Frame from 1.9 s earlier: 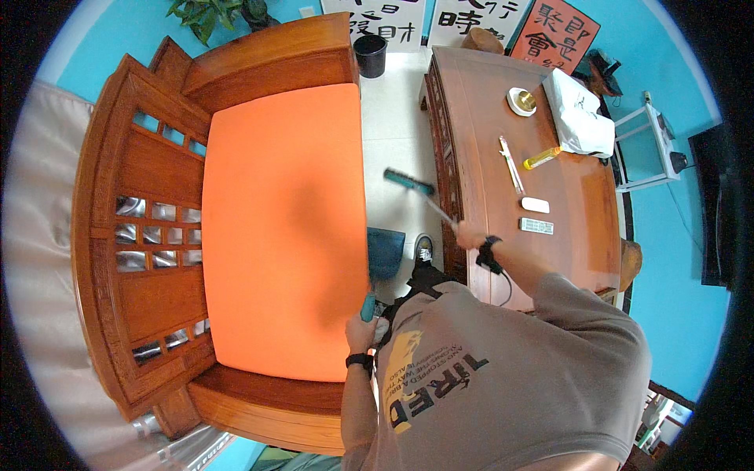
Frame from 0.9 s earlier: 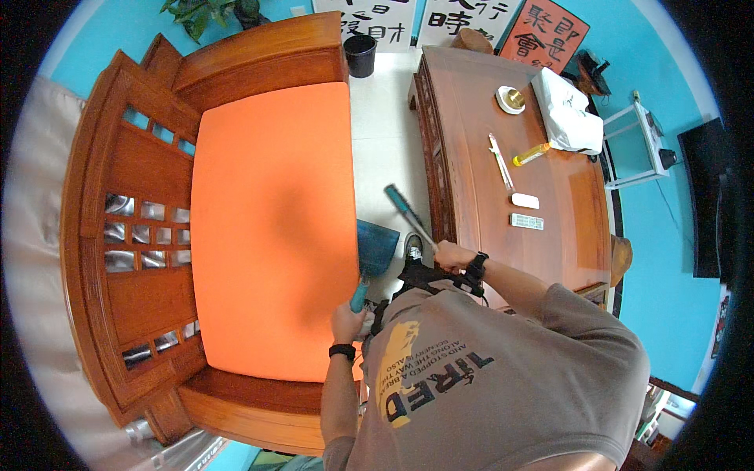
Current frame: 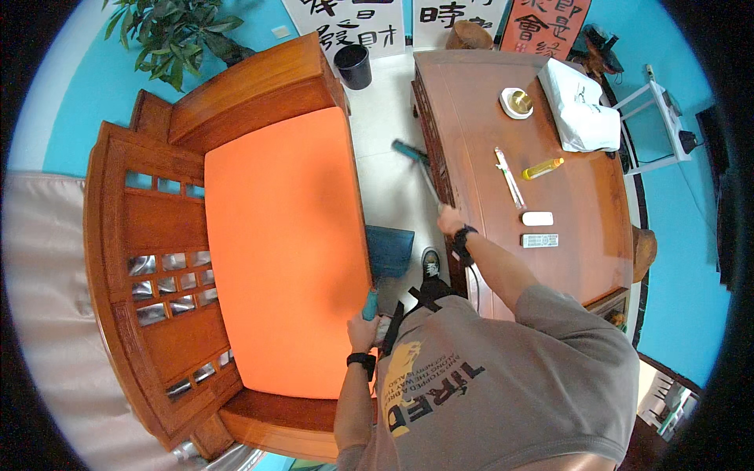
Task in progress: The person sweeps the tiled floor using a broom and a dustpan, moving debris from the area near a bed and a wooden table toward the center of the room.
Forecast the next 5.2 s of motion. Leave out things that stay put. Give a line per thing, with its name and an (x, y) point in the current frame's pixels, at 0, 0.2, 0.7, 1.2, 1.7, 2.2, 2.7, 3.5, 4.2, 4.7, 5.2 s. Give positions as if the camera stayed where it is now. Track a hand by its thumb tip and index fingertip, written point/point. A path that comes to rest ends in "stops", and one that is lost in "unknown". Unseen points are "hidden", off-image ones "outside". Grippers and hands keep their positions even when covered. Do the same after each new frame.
broom with teal head: (418, 160) (403, 197) (400, 172) (389, 119) (354, 122) (377, 118) (399, 102) (364, 49) (373, 74) (387, 17) (393, 24)
blue long-handled dustpan: (388, 252) (386, 235) (379, 217) (361, 194) (365, 172) (374, 160) (379, 130) (360, 89) (360, 85) (375, 73) (380, 48)
crumpled whitish rag: (383, 329) (384, 318) (370, 292) (359, 269) (356, 251) (353, 233) (360, 196) (346, 147) (346, 137) (341, 117) (349, 84)
left hand: (376, 319)/(367, 321) (379, 307)/(370, 309) (368, 280)/(360, 279) (355, 258)/(348, 259) (357, 241)/(351, 245) (350, 222)/(343, 228) (354, 185)/(347, 188) (341, 135)/(334, 138) (345, 129)/(338, 134) (338, 110)/(331, 111) (347, 77)/(339, 78)
right hand: (436, 223)/(441, 216) (449, 254)/(448, 246) (455, 197)/(463, 205) (412, 161)/(418, 164) (406, 156)/(407, 153) (426, 135)/(433, 139) (425, 146)/(431, 148) (401, 71)/(403, 73) (419, 88)/(424, 90) (427, 39)/(431, 42) (417, 49)/(419, 52)

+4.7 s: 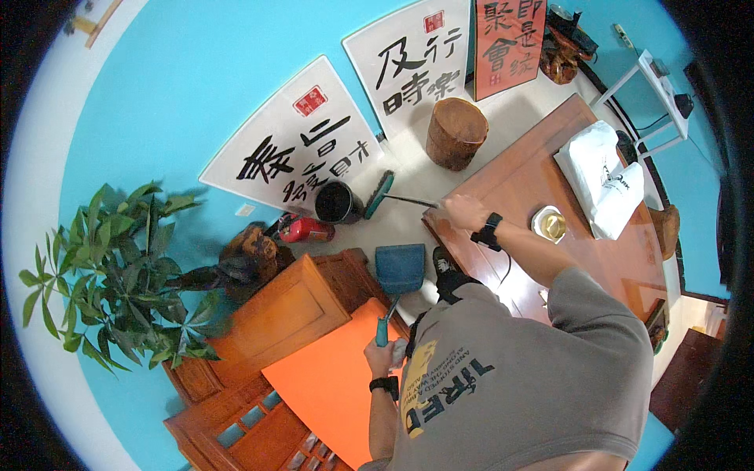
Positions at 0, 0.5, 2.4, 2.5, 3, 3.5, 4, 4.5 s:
broom with teal head: (384, 195) (380, 168) (402, 177) (428, 168) (370, 226) (388, 196) (394, 240) (417, 264)
blue long-handled dustpan: (401, 268) (393, 237) (363, 242) (366, 243) (368, 249) (370, 249) (385, 266) (424, 311)
crumpled whitish rag: (399, 351) (392, 321) (364, 308) (364, 308) (368, 313) (371, 318) (395, 343) (415, 377)
left hand: (391, 342)/(386, 348) (385, 312)/(378, 317) (359, 298)/(357, 297) (361, 298)/(359, 297) (365, 304)/(363, 304) (368, 307)/(364, 305) (391, 332)/(385, 334) (408, 369)/(401, 371)
right hand: (450, 217)/(455, 216) (426, 197)/(429, 199) (462, 179)/(472, 182) (464, 182)/(474, 188) (426, 231)/(432, 235) (433, 231)/(435, 227) (438, 264)/(442, 265) (465, 301)/(466, 298)

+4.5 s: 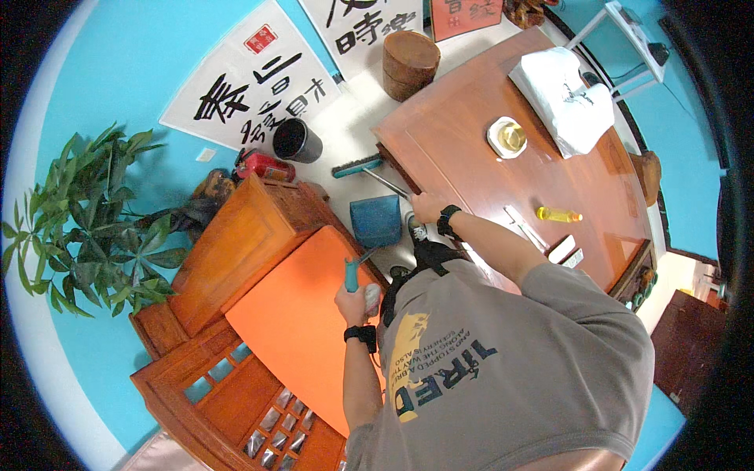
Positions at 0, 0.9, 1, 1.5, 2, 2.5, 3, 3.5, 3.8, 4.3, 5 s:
broom with teal head: (364, 170) (408, 238) (415, 234) (458, 268) (494, 327) (521, 378) (540, 398) (537, 408) (558, 412) (589, 385) (584, 390)
blue long-handled dustpan: (376, 221) (394, 270) (401, 281) (435, 313) (458, 345) (482, 347) (506, 364) (502, 358) (500, 347) (516, 363) (532, 393)
crumpled whitish rag: (371, 298) (408, 336) (414, 346) (438, 382) (443, 391) (443, 388) (454, 400) (462, 381) (462, 371) (482, 403) (503, 430)
left hand: (362, 288)/(355, 291) (398, 328)/(394, 332) (403, 337)/(399, 343) (423, 377)/(421, 382) (431, 386)/(431, 388) (439, 379)/(436, 382) (454, 393)/(450, 396) (465, 373)/(461, 373) (464, 365)/(461, 360) (481, 406)/(473, 401) (499, 433)/(496, 431)
right hand: (420, 209)/(421, 207) (459, 264)/(464, 263) (464, 270)/(468, 268) (494, 313)/(494, 307) (518, 371)/(521, 366) (526, 420)/(527, 414) (527, 436)/(529, 432) (530, 448)/(530, 448) (554, 440)/(553, 441) (595, 407)/(595, 404) (596, 398)/(597, 394)

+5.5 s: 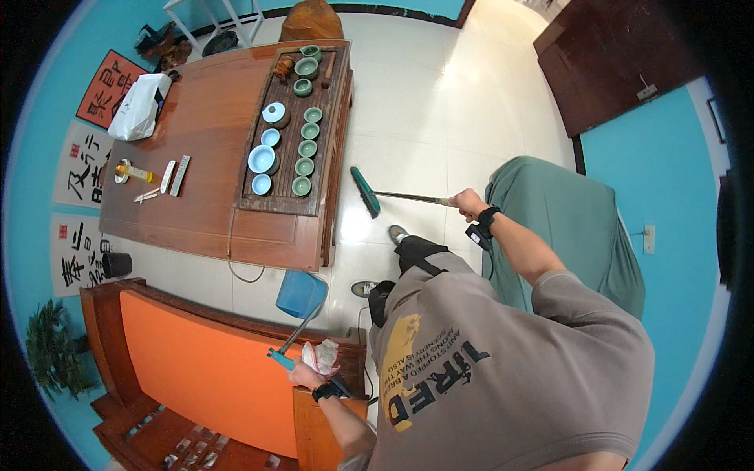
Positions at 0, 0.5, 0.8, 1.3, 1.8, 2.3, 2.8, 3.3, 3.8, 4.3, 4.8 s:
broom with teal head: (371, 192) (384, 125) (389, 101) (379, 135) (398, 243) (401, 240) (375, 181) (403, 88) (484, 79) (470, 71) (427, 78)
blue long-handled dustpan: (302, 294) (331, 284) (357, 279) (394, 267) (391, 264) (394, 264) (394, 230) (402, 155) (413, 92) (411, 86) (402, 79)
crumpled whitish rag: (320, 357) (372, 340) (415, 332) (442, 326) (426, 319) (431, 318) (446, 307) (428, 233) (389, 144) (371, 126) (373, 118)
left hand: (298, 359)/(297, 358) (353, 350)/(353, 351) (392, 345)/(393, 347) (426, 328)/(424, 331) (413, 315)/(410, 319) (418, 316)/(414, 320) (429, 309)/(429, 315) (415, 227)/(414, 232) (385, 133)/(378, 134) (369, 115)/(363, 115) (373, 111)/(367, 109)
right hand: (449, 199)/(457, 208) (442, 118)/(449, 122) (415, 104)/(423, 108) (419, 151)/(419, 149) (470, 206)/(465, 204) (464, 196)/(459, 193) (415, 163)/(414, 164) (470, 93)/(477, 97) (539, 99)/(546, 104) (481, 104)/(482, 109) (488, 136)/(490, 137)

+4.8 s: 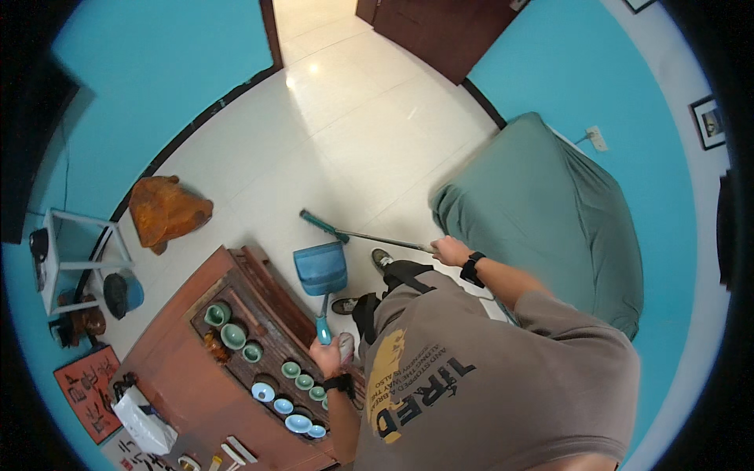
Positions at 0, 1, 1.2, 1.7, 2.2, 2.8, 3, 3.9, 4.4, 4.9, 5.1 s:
broom with teal head: (333, 230) (505, 113) (503, 110) (407, 75) (374, 93) (387, 72) (336, 86) (294, 47) (309, 27) (249, 104) (243, 139)
blue long-handled dustpan: (320, 268) (372, 171) (377, 152) (366, 129) (355, 144) (337, 137) (330, 149) (294, 120) (251, 125) (248, 143) (246, 154)
crumpled whitish rag: (345, 347) (390, 265) (395, 245) (392, 210) (355, 213) (369, 212) (371, 221) (333, 170) (328, 161) (288, 190) (297, 197)
left hand: (336, 338)/(332, 342) (363, 258)/(364, 269) (372, 242)/(370, 246) (369, 202)/(366, 205) (336, 205)/(329, 205) (348, 208)/(346, 211) (353, 218)/(352, 222) (314, 175)/(315, 178) (309, 172)/(311, 174) (278, 192)/(277, 196) (287, 199)/(286, 203)
right hand: (437, 257)/(438, 252) (524, 147)/(524, 149) (504, 133)/(506, 135) (429, 105)/(427, 110) (434, 113)/(433, 115) (425, 98)/(424, 100) (387, 106)/(385, 106) (354, 29)/(357, 31) (325, 31)/(327, 32) (305, 86)/(307, 86) (299, 89)/(300, 87)

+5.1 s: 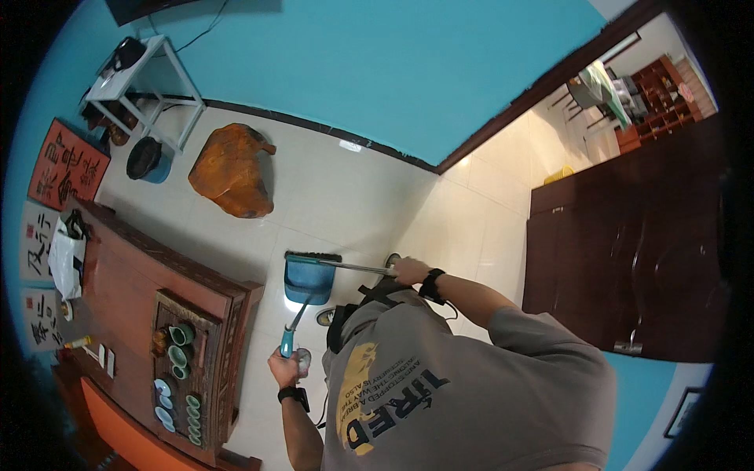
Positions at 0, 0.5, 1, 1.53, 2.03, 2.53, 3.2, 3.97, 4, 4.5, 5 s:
broom with teal head: (320, 260) (423, 185) (422, 197) (379, 179) (310, 161) (291, 252) (279, 151) (293, 241) (293, 248) (300, 174) (333, 135)
blue long-handled dustpan: (309, 280) (300, 267) (295, 255) (292, 271) (287, 276) (286, 283) (287, 284) (283, 281) (283, 281) (289, 270) (262, 244)
crumpled whitish rag: (302, 361) (299, 361) (311, 357) (317, 366) (323, 364) (320, 362) (314, 358) (325, 354) (323, 355) (323, 352) (301, 325)
left hand: (295, 355)/(292, 355) (292, 357)/(287, 357) (303, 358)/(301, 360) (308, 361)/(305, 365) (312, 360)/(311, 363) (311, 359)/(308, 361) (301, 355)/(299, 358) (316, 353)/(312, 355) (315, 353)/(311, 355) (312, 350)/(309, 352) (283, 328)/(282, 331)
right hand: (399, 279)/(403, 274) (466, 213)/(470, 215) (430, 186)/(432, 186) (377, 157)/(381, 157) (346, 187)/(351, 188) (358, 213)/(356, 210) (326, 151)/(330, 150) (375, 218)/(373, 211) (375, 220)/(372, 213) (377, 155)/(384, 152) (388, 142)/(394, 141)

